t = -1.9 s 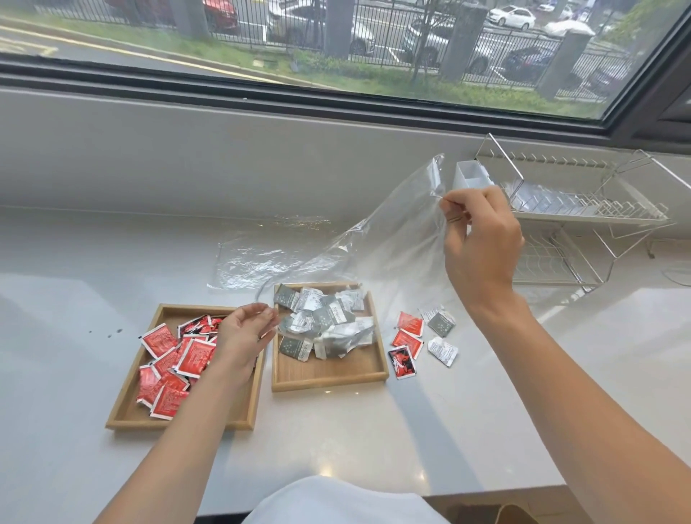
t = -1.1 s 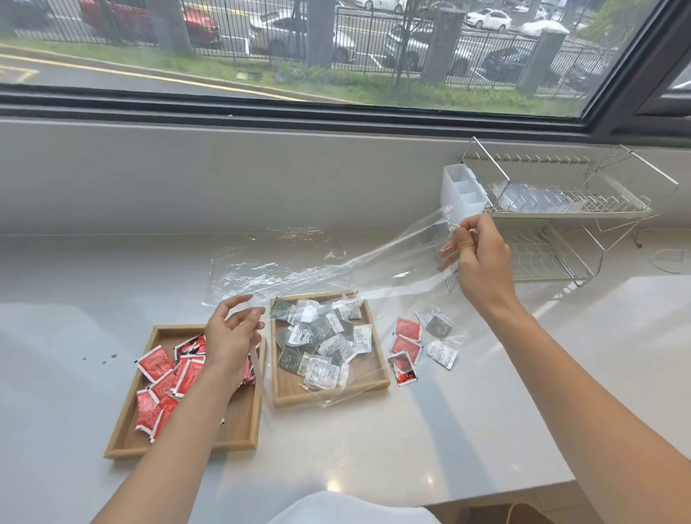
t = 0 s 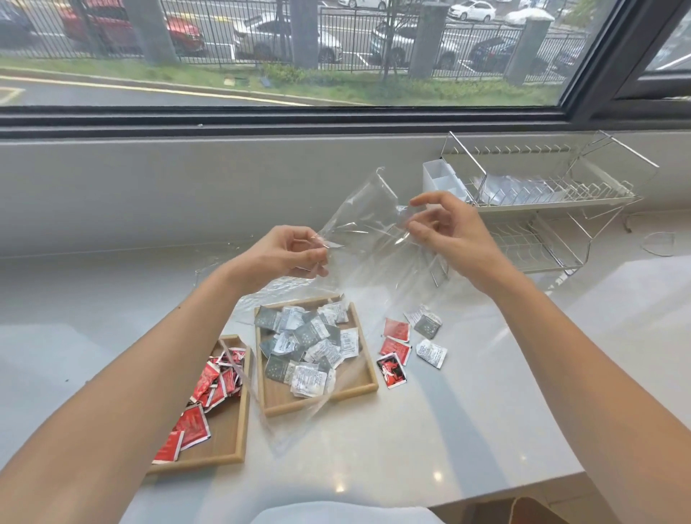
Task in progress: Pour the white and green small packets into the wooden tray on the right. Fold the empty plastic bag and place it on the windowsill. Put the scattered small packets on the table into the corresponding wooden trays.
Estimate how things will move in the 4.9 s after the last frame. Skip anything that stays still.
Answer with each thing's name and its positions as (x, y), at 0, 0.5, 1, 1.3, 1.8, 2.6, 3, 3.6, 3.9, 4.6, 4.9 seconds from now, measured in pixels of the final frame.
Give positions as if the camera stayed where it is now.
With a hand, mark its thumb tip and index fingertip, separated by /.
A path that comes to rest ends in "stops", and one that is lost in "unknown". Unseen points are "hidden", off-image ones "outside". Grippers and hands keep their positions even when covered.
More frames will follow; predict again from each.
clear plastic bag: (351, 270) (296, 266) (267, 251) (256, 251) (262, 265) (269, 274) (271, 274) (264, 273) stops
left hand: (323, 255)/(324, 256) (260, 232)/(258, 241) (208, 254)/(203, 250) (196, 229)/(198, 225) (215, 238)/(212, 221) (258, 269)/(252, 248) (259, 263)/(255, 249) (268, 278)/(266, 261) (303, 328)/(303, 304) (407, 378)/(396, 358) (411, 376)/(402, 357)
right hand: (406, 231)/(406, 214) (381, 273)/(384, 269) (355, 266)/(354, 262) (333, 261)/(332, 257) (320, 271)/(330, 268) (293, 255)/(293, 242) (296, 252)/(296, 240) (303, 272)/(304, 249) (331, 315)/(336, 290) (445, 362)/(442, 338) (454, 354)/(446, 336)

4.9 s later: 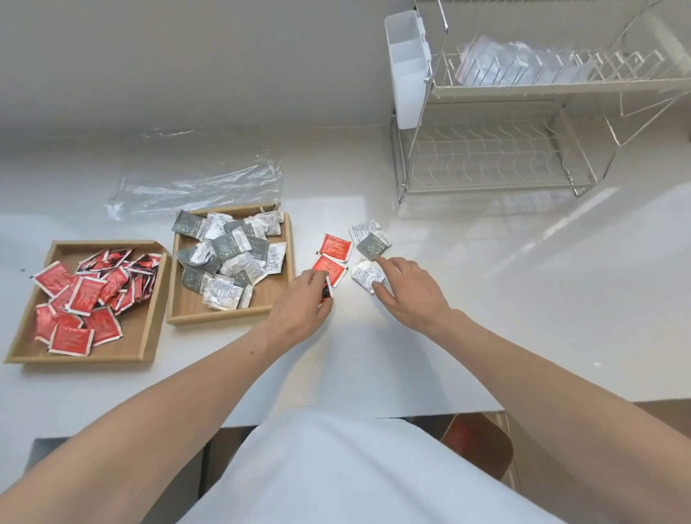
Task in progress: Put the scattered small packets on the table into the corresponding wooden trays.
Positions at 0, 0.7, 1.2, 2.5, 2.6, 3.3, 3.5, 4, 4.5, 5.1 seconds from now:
bunch of red packets: (330, 268) (330, 267) (332, 261) (343, 258) (341, 260) (327, 265) (320, 264) (214, 282) (78, 329) (83, 322)
bunch of white and green packets: (369, 254) (370, 254) (370, 246) (369, 236) (366, 237) (381, 246) (386, 250) (296, 276) (194, 309) (200, 290)
left hand: (328, 301)/(326, 279) (330, 302)/(321, 279) (337, 274)/(316, 251) (344, 262)/(336, 248) (342, 263)/(337, 250) (313, 270)/(323, 261) (308, 267)/(316, 253) (202, 290)/(202, 272) (59, 342)/(61, 323) (75, 329)/(66, 314)
right hand: (378, 282)/(381, 260) (366, 279)/(379, 269) (372, 251)/(383, 241) (368, 234)/(378, 212) (367, 236)/(375, 217) (389, 249)/(387, 240) (391, 256)/(390, 244) (288, 290)/(292, 280) (170, 328)/(185, 308) (182, 300)/(199, 286)

